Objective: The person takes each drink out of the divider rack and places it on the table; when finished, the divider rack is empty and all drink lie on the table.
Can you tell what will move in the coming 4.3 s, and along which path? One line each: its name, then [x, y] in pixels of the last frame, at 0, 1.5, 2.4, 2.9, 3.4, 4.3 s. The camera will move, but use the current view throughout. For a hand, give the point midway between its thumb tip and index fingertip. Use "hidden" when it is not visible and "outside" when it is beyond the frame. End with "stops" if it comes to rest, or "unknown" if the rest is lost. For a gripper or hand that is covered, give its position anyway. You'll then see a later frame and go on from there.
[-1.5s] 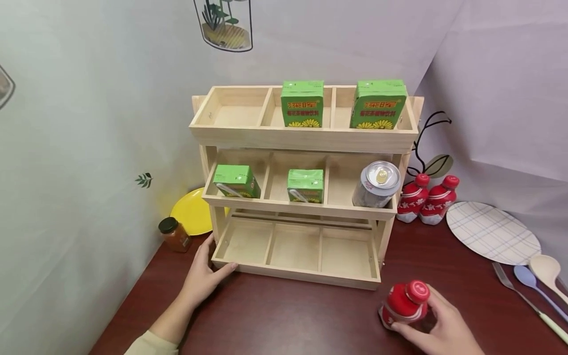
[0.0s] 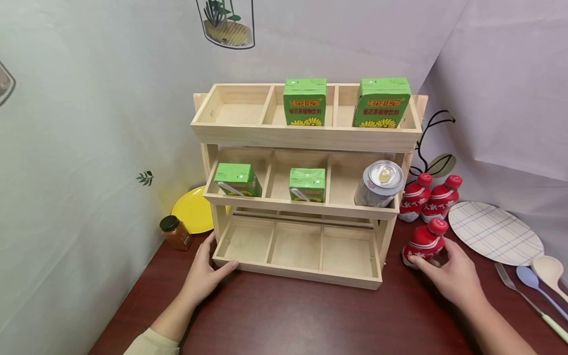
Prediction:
red drink bottle: [424, 244] [420, 217] stops
right hand: [419, 252] [416, 228] [415, 226] [433, 215] [447, 195] [385, 185]

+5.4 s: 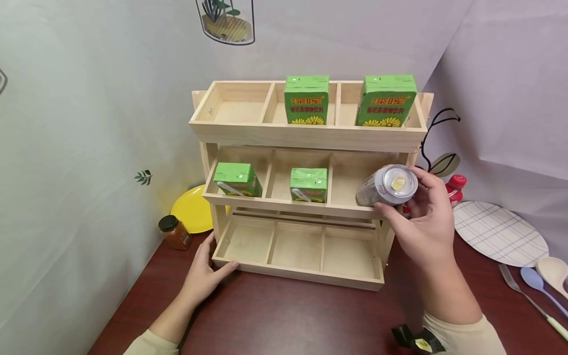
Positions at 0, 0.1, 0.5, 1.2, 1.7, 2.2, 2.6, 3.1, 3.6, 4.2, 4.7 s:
silver drink can: [387, 186] [391, 185] [408, 186] [479, 182] [483, 198] [468, 212] [458, 219] [453, 221] [451, 222] [451, 221] [455, 218]
right hand: [393, 189] [398, 189] [415, 188] [489, 183] [496, 190] [477, 200] [465, 209] [459, 213] [456, 214] [455, 212] [485, 183]

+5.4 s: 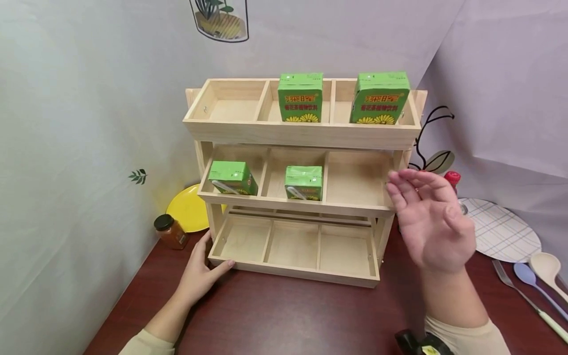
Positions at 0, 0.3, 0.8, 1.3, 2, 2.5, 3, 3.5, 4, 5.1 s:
green drink carton: [304, 183] [304, 183] [304, 183] [304, 183] [304, 183] [306, 188] [308, 190] [315, 189] [325, 191] [373, 205]
right hand: [432, 193] [402, 194] [362, 199] [327, 191] [313, 180] [314, 187] [316, 188] [324, 189] [338, 191] [391, 207]

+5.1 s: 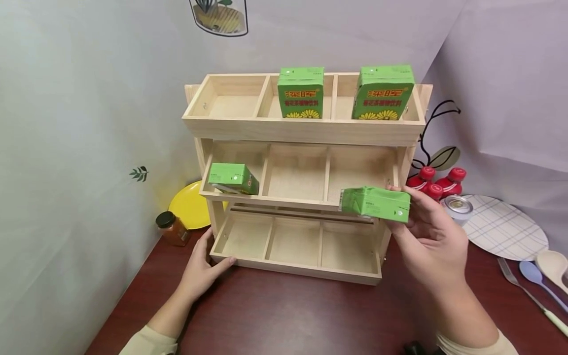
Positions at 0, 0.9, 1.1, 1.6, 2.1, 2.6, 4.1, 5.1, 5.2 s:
green drink carton: [375, 203] [416, 208] [428, 206] [458, 198] [440, 217] [431, 230] [423, 234] [418, 237] [418, 237]
right hand: [394, 206] [438, 214] [452, 212] [488, 203] [464, 212] [450, 224] [440, 229] [444, 215] [442, 216]

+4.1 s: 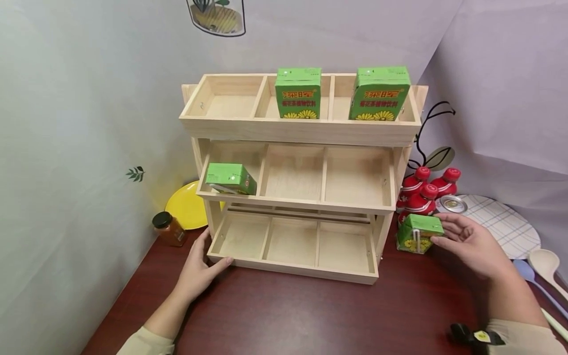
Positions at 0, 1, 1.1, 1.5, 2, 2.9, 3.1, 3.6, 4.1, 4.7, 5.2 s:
right hand: [435, 228] [440, 215] [438, 215] [412, 230] [365, 230] [306, 217] [295, 213] [269, 205] [251, 186] [234, 175] [231, 177]

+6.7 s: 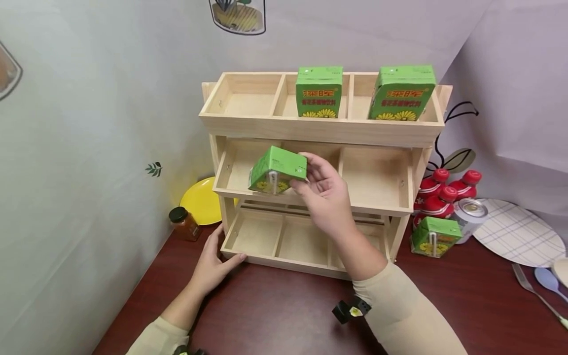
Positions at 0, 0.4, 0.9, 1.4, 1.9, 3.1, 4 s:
green drink carton: [277, 171] [298, 174] [332, 185] [358, 192] [393, 202] [516, 206] [487, 241]
right hand: [291, 168] [313, 167] [352, 176] [382, 186] [419, 200] [556, 203] [512, 234]

